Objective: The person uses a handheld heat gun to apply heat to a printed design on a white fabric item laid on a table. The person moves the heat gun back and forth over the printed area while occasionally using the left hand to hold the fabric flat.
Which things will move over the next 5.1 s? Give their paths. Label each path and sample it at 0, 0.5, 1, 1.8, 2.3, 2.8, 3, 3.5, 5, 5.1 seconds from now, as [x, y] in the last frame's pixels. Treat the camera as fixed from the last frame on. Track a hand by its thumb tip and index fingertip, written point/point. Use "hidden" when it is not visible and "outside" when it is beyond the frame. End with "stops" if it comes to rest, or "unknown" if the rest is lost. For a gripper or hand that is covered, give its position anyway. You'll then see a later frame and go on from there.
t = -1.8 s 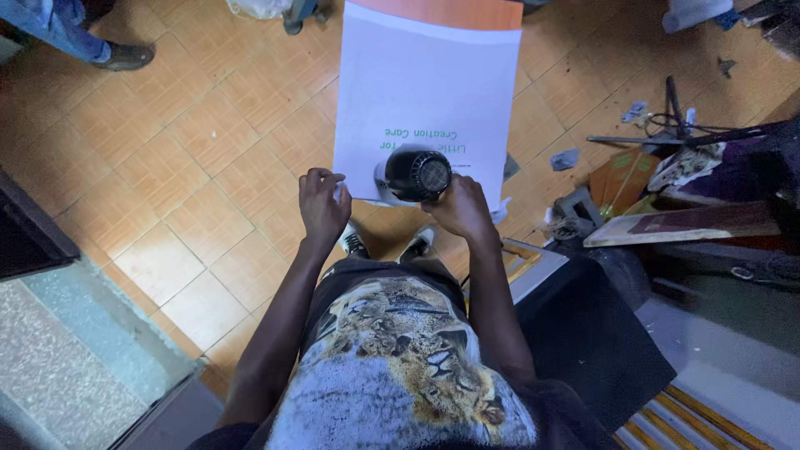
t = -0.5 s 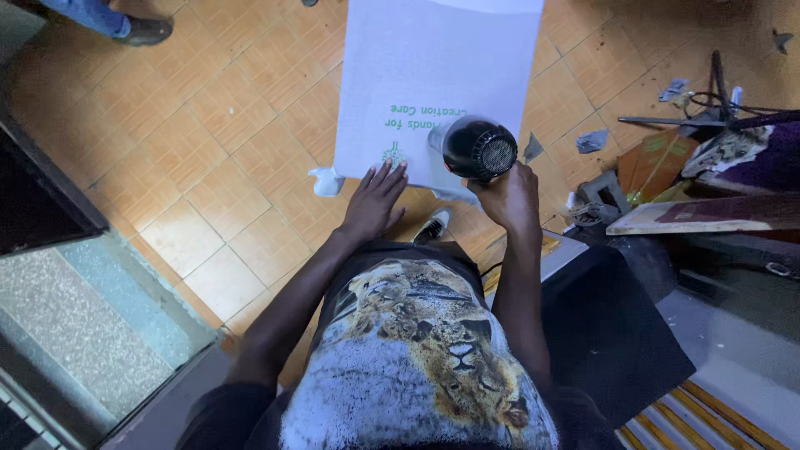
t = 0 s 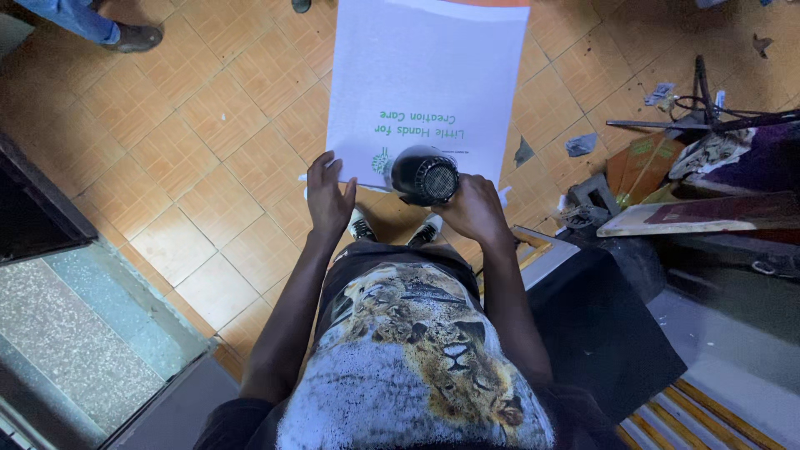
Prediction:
black heat gun (hair dryer style): [426, 179] [431, 149] [399, 146] [428, 148] [388, 139] [394, 149] [373, 132] [447, 146] [389, 159] [384, 154]
left hand: [354, 181]/[341, 164] [427, 187]/[421, 169] [431, 170]/[423, 171] [449, 181]/[447, 183] [417, 166]/[413, 166] [425, 179]/[421, 184] [405, 157]/[404, 162] [459, 179]/[458, 184] [426, 183]/[420, 193] [417, 174]/[410, 180]
right hand: [434, 203]/[448, 198] [428, 186]/[438, 182] [452, 173]/[459, 157] [449, 144]/[471, 115] [415, 152]/[464, 107] [426, 147]/[474, 108] [413, 149]/[465, 106] [462, 139]/[485, 111] [421, 180]/[427, 171] [417, 188]/[412, 177]

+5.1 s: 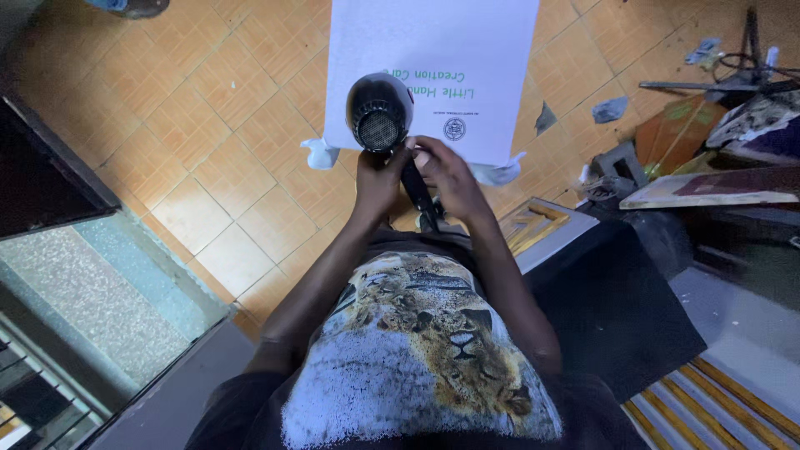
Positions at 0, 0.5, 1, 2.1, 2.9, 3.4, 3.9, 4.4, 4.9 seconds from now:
black heat gun (hair dryer style): [380, 117] [456, 112] [432, 142] [423, 131] [472, 144] [477, 148] [529, 141] [452, 145] [436, 128]
white printed fabric on a press platen: [430, 58] [430, 58] [424, 56] [312, 30] outside hidden hidden hidden hidden
white printed fabric on a press platen: hidden hidden hidden hidden outside outside [492, 58] [449, 51] [434, 52]
left hand: [415, 139]/[409, 146] [428, 144]/[417, 112] [407, 137]/[401, 101] [393, 147]/[395, 141] [408, 113]/[421, 109] [426, 120]/[443, 125] [420, 148]/[415, 127] [361, 144]/[351, 120] [348, 136]/[343, 118]
right hand: [415, 154]/[411, 142] [441, 158]/[446, 148] [417, 169]/[430, 160] [419, 167]/[440, 156] [451, 173]/[450, 157] [457, 181]/[469, 167] [505, 176]/[526, 168] [454, 170]/[470, 166] [438, 161]/[453, 161]

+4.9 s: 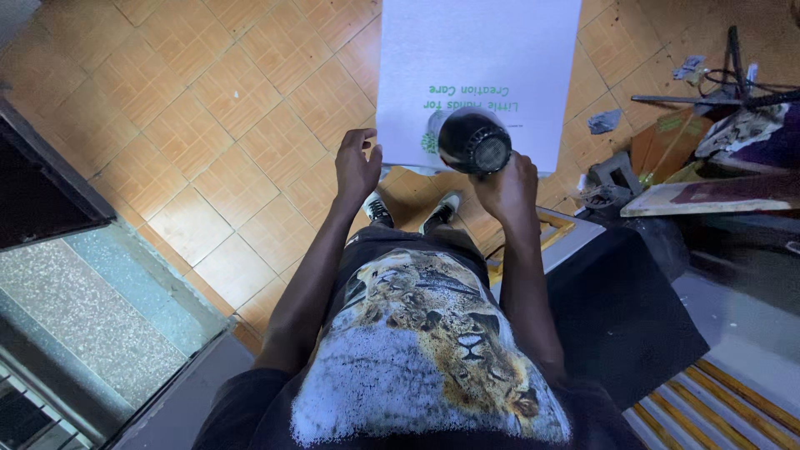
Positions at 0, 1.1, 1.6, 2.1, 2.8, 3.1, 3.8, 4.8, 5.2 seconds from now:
black heat gun (hair dryer style): [472, 144] [437, 125] [537, 110] [453, 105] [540, 94] [458, 84] [530, 115] [528, 149] [519, 157]
white printed fabric on a press platen: [475, 72] [454, 79] stops
right hand: [474, 175]/[488, 175] [446, 150]/[460, 148] [520, 148]/[543, 142] [452, 141]/[468, 131] [527, 132]/[541, 129] [461, 121]/[477, 114] [521, 148]/[540, 144] [526, 177]/[545, 175] [527, 183]/[544, 181]

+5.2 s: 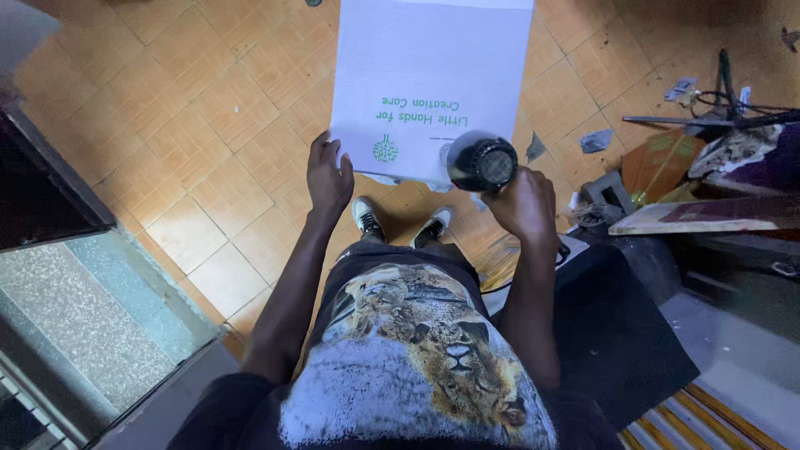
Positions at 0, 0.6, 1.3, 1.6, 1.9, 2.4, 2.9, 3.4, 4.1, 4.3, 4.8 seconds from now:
black heat gun (hair dryer style): [480, 164] [478, 144] [416, 152] [406, 146] [405, 152] [398, 135] [407, 121] [482, 131] [388, 137] [417, 111] [421, 102]
left hand: [346, 154]/[338, 141] [343, 155]/[338, 144] [335, 154]/[335, 145] [322, 148]/[325, 138] [312, 140]/[317, 132] [333, 147]/[330, 129] [356, 153]/[339, 130] [386, 176]/[375, 145] [339, 155]/[334, 137] [345, 151]/[330, 129] [342, 140]/[326, 124]
right hand: [487, 189]/[505, 188] [482, 175]/[499, 171] [432, 176]/[445, 171] [417, 174]/[430, 173] [409, 179]/[427, 175] [398, 170]/[416, 162] [414, 153]/[431, 145] [466, 161]/[483, 164] [398, 166]/[412, 157] [418, 148]/[437, 139] [413, 140]/[433, 135]

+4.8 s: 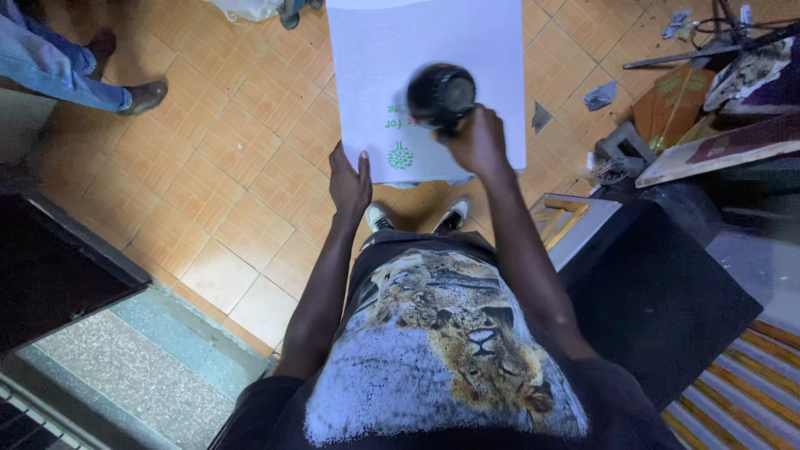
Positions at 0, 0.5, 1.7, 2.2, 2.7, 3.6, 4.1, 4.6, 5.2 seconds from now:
black heat gun (hair dryer style): [440, 96] [496, 107] [481, 140] [507, 146] [437, 160] [504, 151] [512, 139] [499, 130] [436, 156]
white printed fabric on a press platen: [428, 87] [428, 87] [428, 87] [428, 87] [428, 87] [428, 87] [428, 87] [366, 78] [194, 44]
left hand: [364, 152]/[344, 139] [339, 158]/[338, 153] [379, 168]/[354, 144] [376, 165]/[351, 145] [364, 161]/[341, 144] [409, 170]/[389, 144] [396, 170]/[381, 145] [410, 173]/[404, 156] [373, 144]/[397, 145]
right hand: [439, 137]/[458, 126] [490, 142]/[505, 138] [473, 172]/[496, 162] [500, 181]/[518, 164] [448, 188]/[459, 177] [499, 186]/[519, 172] [502, 175]/[520, 162] [491, 166]/[511, 157] [431, 191]/[438, 172]

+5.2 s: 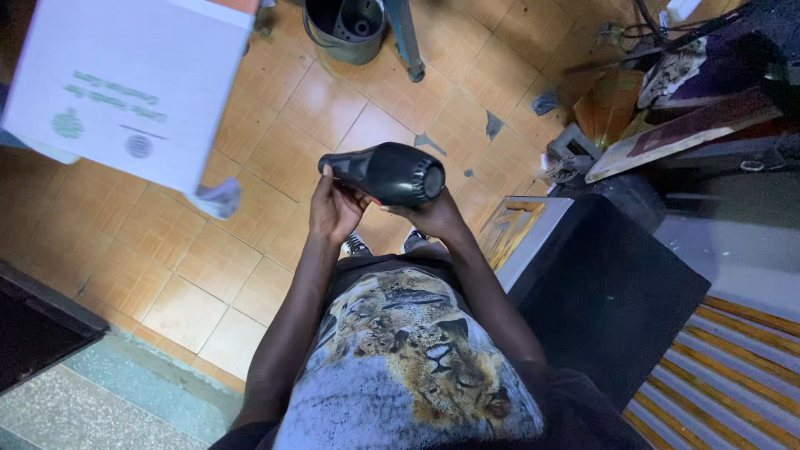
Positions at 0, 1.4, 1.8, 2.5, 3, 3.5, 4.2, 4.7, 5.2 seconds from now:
black heat gun (hair dryer style): [390, 174] [469, 160] [423, 173] [408, 165] [418, 160] [408, 154] [491, 136] [481, 150] [471, 140]
white printed fabric on a press platen: hidden [453, 85] [402, 100] [393, 104] [403, 100] [401, 101] stops
left hand: [328, 168]/[352, 166] [393, 175]/[389, 170] [347, 197]/[331, 173] [335, 200]/[320, 179] [349, 192]/[333, 171] [347, 189]/[335, 168] [356, 189]/[341, 168] [358, 189]/[345, 170] [351, 188]/[341, 173]
right hand: [389, 208]/[394, 189] [453, 191]/[467, 180] [434, 198]/[444, 192] [419, 191]/[432, 184] [429, 178]/[442, 173] [425, 178]/[437, 171] [482, 173]/[500, 164] [481, 179]/[498, 165] [473, 172]/[488, 162]

